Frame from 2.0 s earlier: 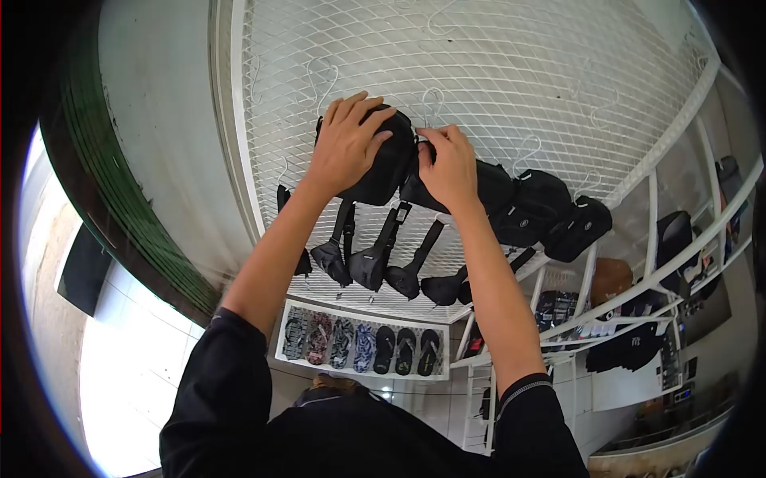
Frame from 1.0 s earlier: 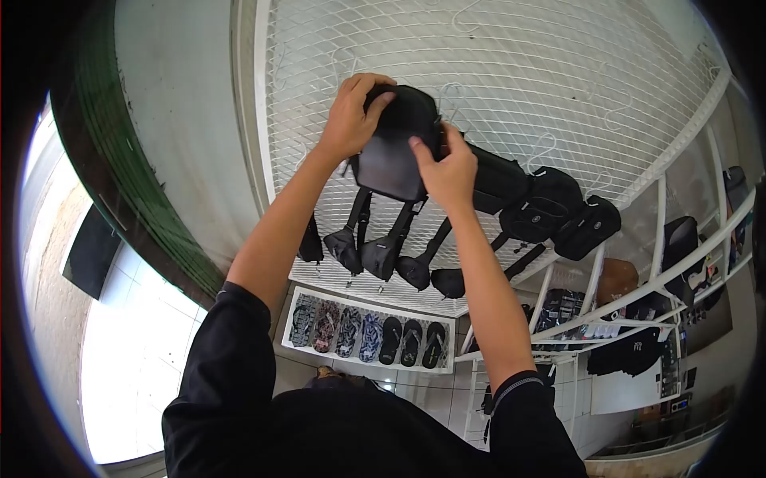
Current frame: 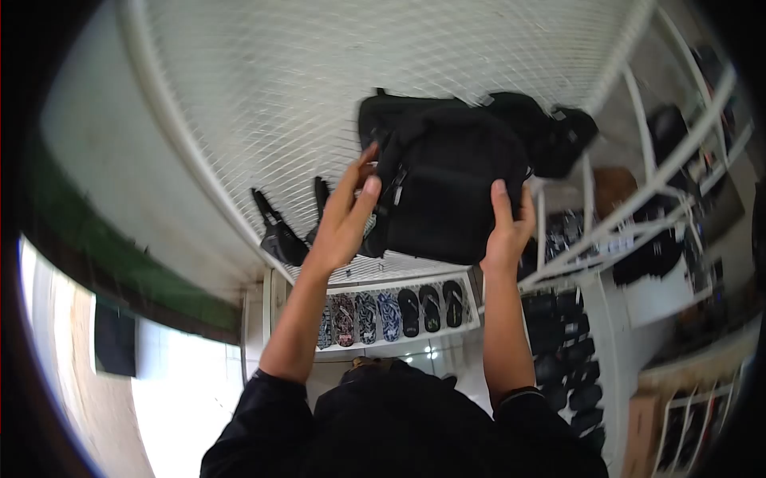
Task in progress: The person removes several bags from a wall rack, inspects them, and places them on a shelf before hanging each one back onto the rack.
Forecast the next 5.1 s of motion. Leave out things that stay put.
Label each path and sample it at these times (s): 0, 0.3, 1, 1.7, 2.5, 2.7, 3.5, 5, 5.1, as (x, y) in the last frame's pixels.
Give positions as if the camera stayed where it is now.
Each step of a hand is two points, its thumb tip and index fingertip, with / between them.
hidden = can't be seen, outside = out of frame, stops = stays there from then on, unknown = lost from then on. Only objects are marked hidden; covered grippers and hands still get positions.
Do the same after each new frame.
black square pouch bag: (449, 189) (530, 297) (579, 392) (559, 398) stops
long black clutch bag with red label: (401, 115) (401, 115) (401, 115) (401, 115) (401, 115) (401, 115) (394, 142) (450, 118) (447, 115)
left hand: (376, 178)/(369, 151) (510, 284)/(504, 279) (576, 380)/(572, 378) (554, 397)/(552, 390) (552, 315)/(549, 306) (520, 281)/(519, 268) (366, 124)/(350, 103) (442, 108)/(444, 83) (443, 102)/(444, 78)
right hand: (500, 182)/(501, 170) (558, 309)/(561, 300) (565, 409)/(560, 413) (550, 409)/(542, 417) (560, 347)/(559, 340) (546, 302)/(546, 292) (411, 143)/(408, 92) (475, 68)/(484, 100) (476, 60)/(482, 94)

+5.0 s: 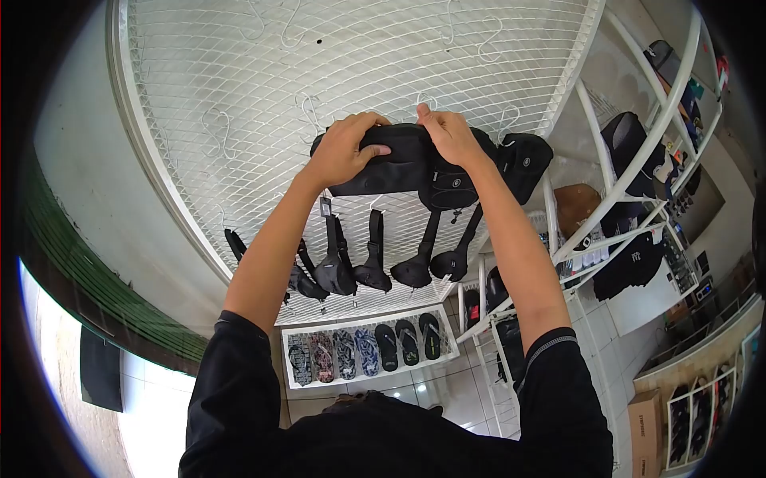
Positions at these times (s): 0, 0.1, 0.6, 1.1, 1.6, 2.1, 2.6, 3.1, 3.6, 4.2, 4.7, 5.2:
long black clutch bag with red label: (383, 161) (381, 160) (384, 160) (381, 161) (382, 169) (388, 163) (383, 163) (390, 126) (523, 253) (594, 383) (587, 414) (571, 413)
left hand: (387, 150)/(388, 127) (387, 144)/(387, 121) (389, 139)/(391, 123) (388, 135)/(391, 121) (386, 140)/(389, 129) (312, 126)/(311, 123) (329, 129)/(328, 133) (320, 132)/(315, 132) (446, 254)/(444, 234) (567, 361)/(563, 352) (552, 418)/(551, 404) (540, 416)/(540, 407)
right hand: (416, 108)/(431, 137) (417, 101)/(429, 132) (411, 119)/(412, 125) (425, 128)/(421, 124) (419, 144)/(437, 126) (429, 147)/(444, 129) (428, 141)/(439, 122) (442, 113)/(460, 92) (552, 276)/(554, 263) (554, 410)/(564, 403) (565, 428)/(556, 431) (552, 421)/(542, 430)

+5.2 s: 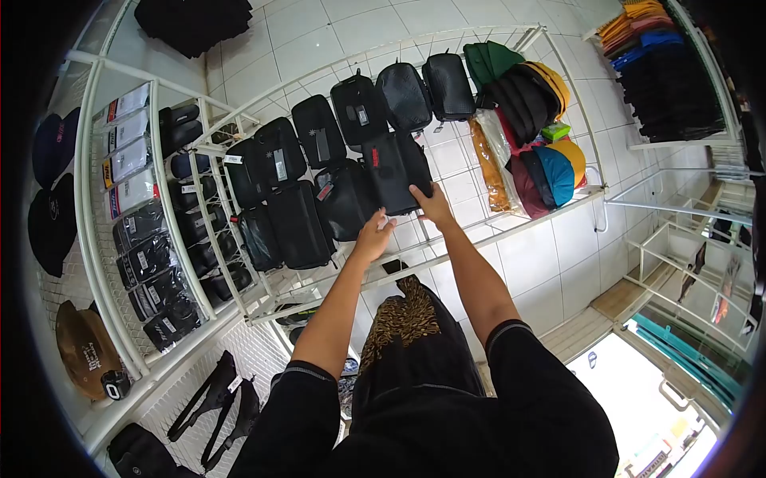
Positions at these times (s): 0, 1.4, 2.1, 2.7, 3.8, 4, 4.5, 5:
left hand: (393, 221)/(378, 204) (238, 470)/(227, 462) outside outside outside outside unknown
right hand: (409, 186)/(423, 185) (228, 466)/(218, 459) outside outside outside outside outside outside

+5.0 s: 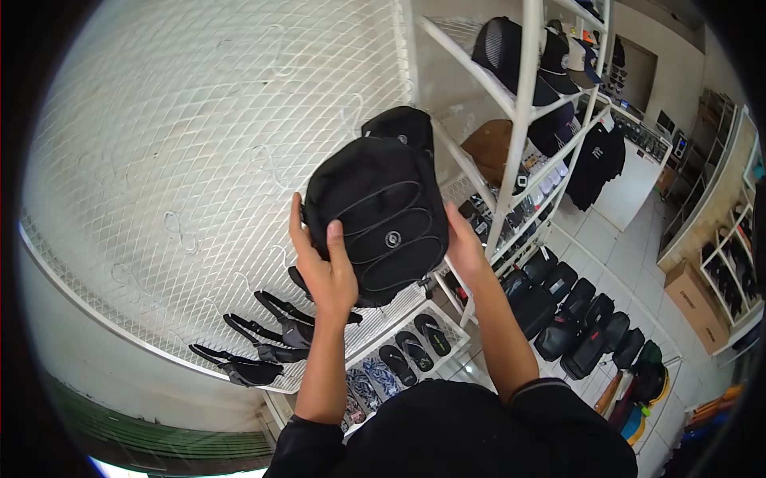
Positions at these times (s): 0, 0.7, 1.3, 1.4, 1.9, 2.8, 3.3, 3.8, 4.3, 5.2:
black bag with front elastic cord: (377, 221) (588, 305) (609, 380) (605, 382) (599, 379) hidden hidden hidden hidden hidden
black flap bag with round logo: (401, 128) (401, 128) (401, 128) (401, 128) (401, 128) (401, 128) (393, 158) (393, 157) (394, 153) (400, 145)
left hand: (333, 221)/(296, 196) (580, 299)/(570, 279) (603, 371)/(607, 358) (600, 376)/(603, 364) (587, 378)/(587, 368) (471, 232)/(455, 212) (364, 145)/(355, 132) (367, 145)/(357, 137) (371, 140)/(350, 144) (391, 153)/(353, 135)
right hand: (448, 205)/(423, 200) (600, 333)/(606, 329) (608, 396)/(608, 403) (605, 395)/(604, 404) (594, 391)/(594, 404) (488, 219)/(481, 214) (402, 137)/(392, 113) (392, 128)/(385, 111) (391, 113)/(390, 105) (395, 114)/(392, 104)

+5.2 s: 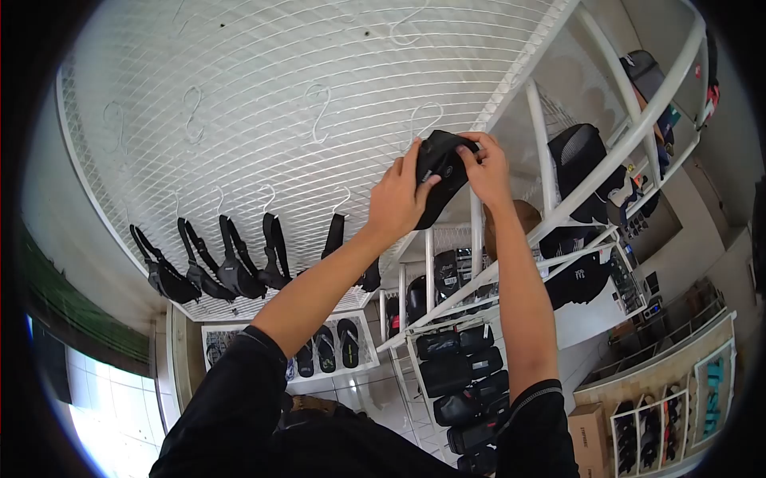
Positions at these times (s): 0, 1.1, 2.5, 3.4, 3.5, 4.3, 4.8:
black flap bag with round logo: (443, 174) (434, 162) (500, 448) (505, 455) stops
left hand: (436, 178)/(415, 139) (406, 142)/(386, 126) (501, 435)/(497, 425) (475, 434)/(475, 426) (474, 424)/(473, 416) (376, 278)/(371, 267) (382, 238)/(379, 227)
right hand: (461, 147)/(464, 136) (471, 155)/(468, 152) (488, 463)/(485, 469) (471, 449)/(477, 453) (468, 438)/(474, 439) (396, 275)/(397, 268) (387, 217)/(397, 214)

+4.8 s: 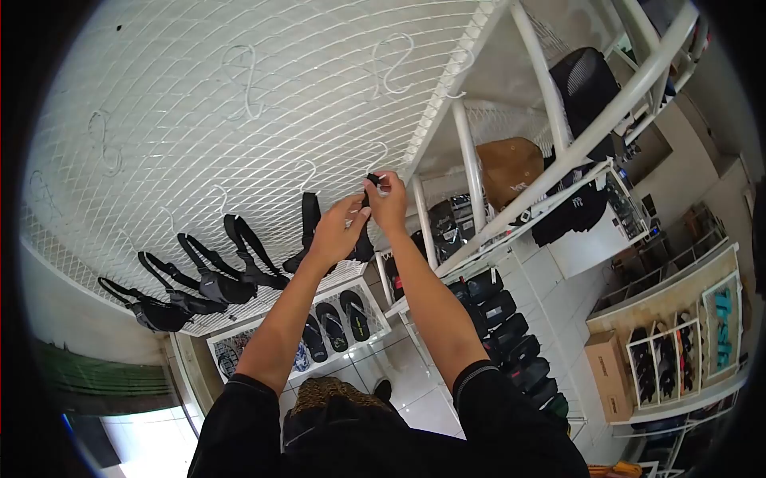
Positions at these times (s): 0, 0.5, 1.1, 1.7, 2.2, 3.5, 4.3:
black waist bag with strap: (363, 243) (356, 253) (378, 258) (401, 257) (449, 315) (464, 343) (413, 331)
left hand: (365, 209)/(360, 195) (370, 181)/(366, 177) (372, 178)/(369, 180) (373, 183)/(366, 179) (442, 332)/(449, 309) (469, 324)/(455, 321) (437, 344)/(426, 342)
right hand: (366, 181)/(377, 175) (368, 206)/(366, 211) (398, 208)/(389, 212) (442, 206)/(431, 210) (517, 251)/(531, 242) (497, 346)/(495, 348) (440, 336)/(454, 331)

